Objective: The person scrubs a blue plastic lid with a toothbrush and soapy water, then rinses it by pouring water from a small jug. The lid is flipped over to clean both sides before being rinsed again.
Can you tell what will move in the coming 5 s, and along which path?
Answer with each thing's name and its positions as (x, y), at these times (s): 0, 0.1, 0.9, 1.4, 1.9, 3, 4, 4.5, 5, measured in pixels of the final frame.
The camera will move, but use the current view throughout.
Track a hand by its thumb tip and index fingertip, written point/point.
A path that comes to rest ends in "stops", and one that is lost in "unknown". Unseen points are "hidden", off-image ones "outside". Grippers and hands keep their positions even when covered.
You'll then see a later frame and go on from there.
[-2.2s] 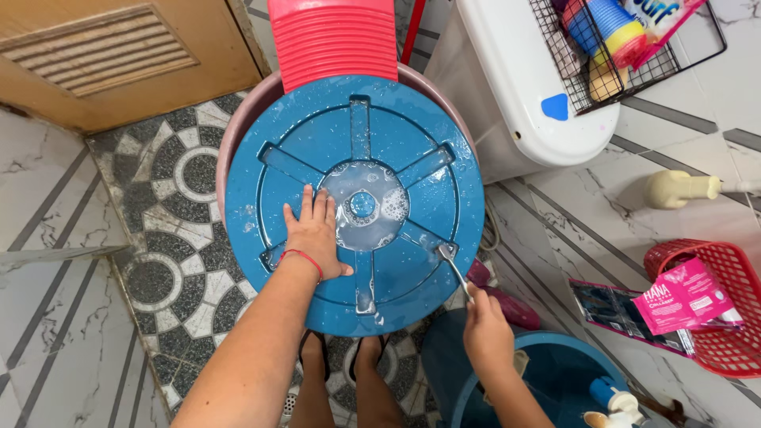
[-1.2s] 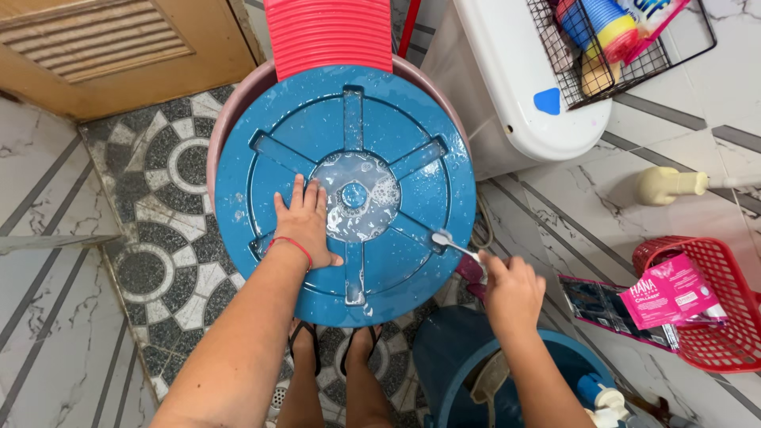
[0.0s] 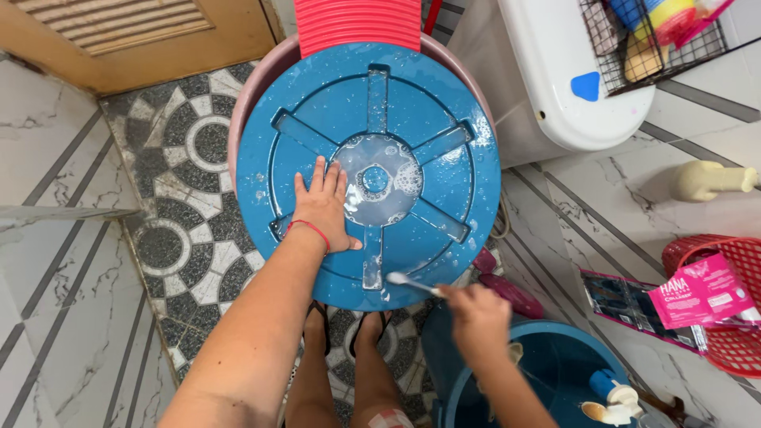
white toothbrush: (420, 287) (392, 292) (475, 290) (495, 242) (487, 253) (493, 206) (486, 230) (477, 248) (473, 230)
left hand: (357, 250)/(339, 171) (357, 250)/(339, 172) (357, 250)/(339, 170) (354, 251)/(338, 170) (354, 251)/(339, 170) (356, 252)/(340, 171) (414, 259)/(436, 196) (420, 258)/(435, 195) (417, 256)/(430, 192)
right hand: (454, 298)/(442, 285) (429, 303)/(416, 290) (496, 317)/(491, 300) (510, 268)/(509, 253) (503, 276)/(500, 262) (511, 236)/(508, 223) (494, 263)/(496, 245) (487, 272)/(489, 252) (480, 264)/(482, 245)

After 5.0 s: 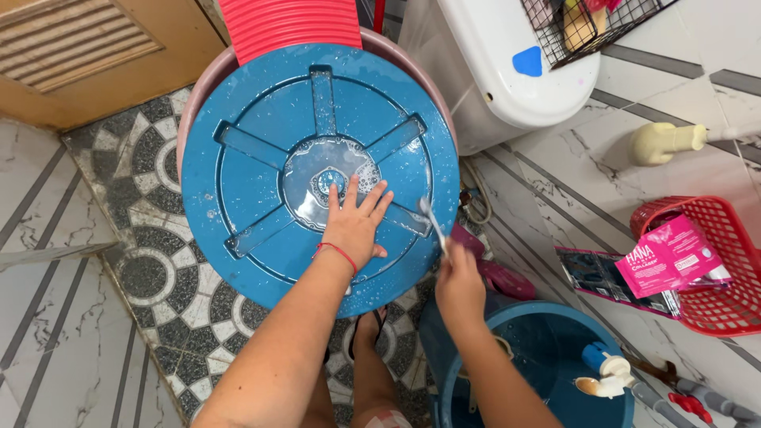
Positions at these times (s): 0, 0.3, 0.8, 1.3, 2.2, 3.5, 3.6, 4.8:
white toothbrush: (436, 227) (428, 228) (436, 209) (405, 161) (418, 149) (424, 131) (411, 121) (351, 132)
left hand: (384, 258)/(390, 192) (385, 256)/(383, 188) (380, 261)/(386, 184) (382, 263)/(388, 181) (384, 262)/(388, 180) (361, 210)/(341, 160) (351, 204)/(337, 159) (321, 189)/(308, 131)
right hand: (446, 260)/(447, 241) (438, 255)/(439, 236) (442, 235)/(445, 217) (405, 184)/(414, 181) (416, 170)/(426, 166) (439, 160)/(438, 136) (426, 149)/(422, 125) (363, 167)/(369, 140)

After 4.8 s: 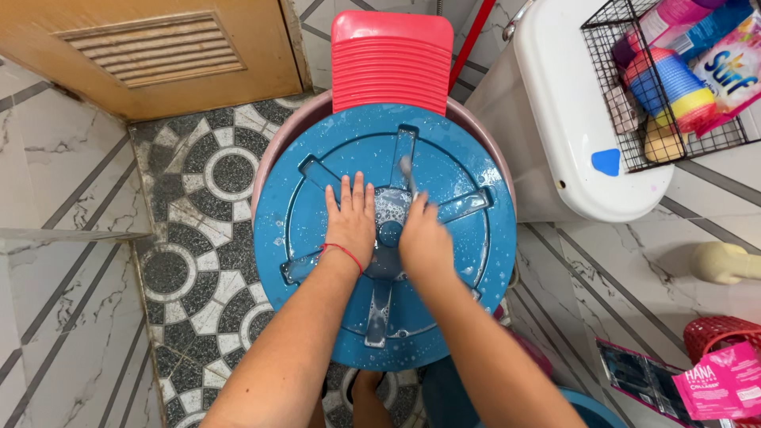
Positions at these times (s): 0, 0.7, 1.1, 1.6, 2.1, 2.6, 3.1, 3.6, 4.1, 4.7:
white toothbrush: (411, 184) (449, 167) (431, 135) (433, 145) (449, 155) (411, 137) (362, 164) (334, 178) (321, 190) (332, 186)
left hand: (368, 232)/(370, 176) (365, 232)/(370, 174) (365, 232)/(370, 177) (370, 233)/(372, 171) (361, 257)/(358, 170) (344, 252)/(311, 189) (339, 255)/(311, 196) (339, 254)/(312, 200) (340, 250)/(312, 200) (339, 258)/(313, 200)
right hand: (417, 220)/(428, 195) (458, 203)/(463, 176) (426, 169)/(434, 150) (424, 184)/(433, 166) (443, 185)/(449, 169) (420, 182)/(424, 150) (387, 199)/(388, 165) (356, 216)/(349, 186) (336, 210)/(337, 189) (350, 200)/(342, 182)

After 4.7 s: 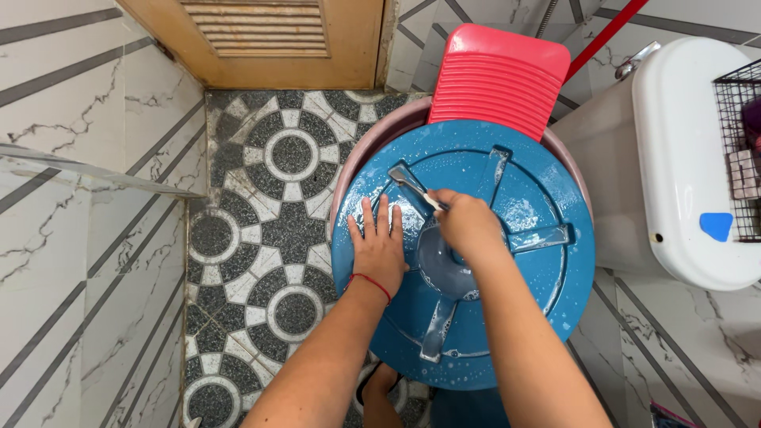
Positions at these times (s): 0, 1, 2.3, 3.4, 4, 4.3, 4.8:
right hand: (438, 213)/(432, 193) (446, 224)/(442, 205) (422, 224)/(424, 202) (438, 226)/(437, 207) (437, 211)/(434, 194) (419, 223)/(425, 212) (422, 220)/(426, 215)

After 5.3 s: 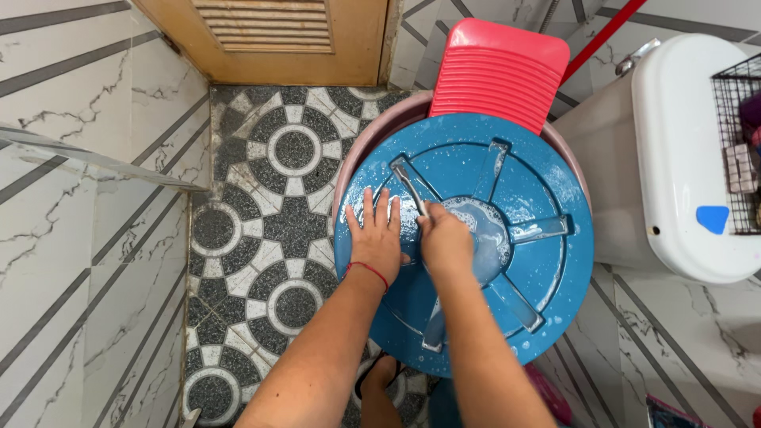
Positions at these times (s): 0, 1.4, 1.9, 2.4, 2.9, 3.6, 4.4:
white toothbrush: (414, 194) (377, 230) (392, 199) (382, 181) (494, 256) (413, 269) (385, 267)
left hand: (406, 260)/(394, 197) (377, 279)/(331, 234) (378, 277)/(325, 234) (382, 274)/(324, 232) (382, 276)/(324, 234) (381, 287)/(324, 229) (383, 286)/(322, 231)
right hand: (422, 218)/(427, 208) (399, 247)/(395, 241) (414, 222)/(408, 212) (402, 203)/(395, 188) (493, 284)/(503, 265) (434, 292)/(428, 274) (404, 285)/(401, 275)

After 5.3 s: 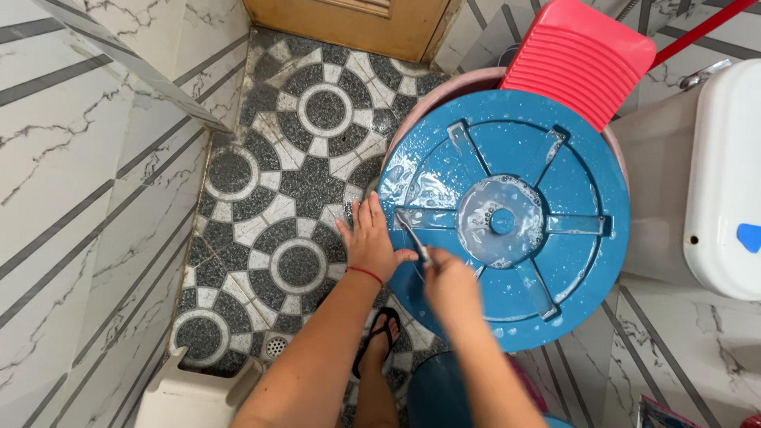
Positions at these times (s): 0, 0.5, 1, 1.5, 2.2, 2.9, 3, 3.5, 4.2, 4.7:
white toothbrush: (416, 243) (452, 230) (448, 279) (431, 281) (430, 257) (494, 274) (489, 283) (493, 280) (481, 312) (487, 319)
left hand: (419, 256)/(368, 192) (409, 240)/(362, 193) (379, 229)/(376, 244) (366, 221)/(382, 245) (386, 226)/(380, 248) (410, 244)/(356, 216) stops
right hand: (427, 262)/(426, 247) (474, 250)/(467, 235) (470, 285)/(460, 270) (459, 275)/(440, 268) (461, 257)/(446, 249) (529, 281)/(509, 274) (528, 279)/(504, 273) (522, 281)/(494, 275) (523, 302)/(502, 297) (522, 329)/(506, 317)

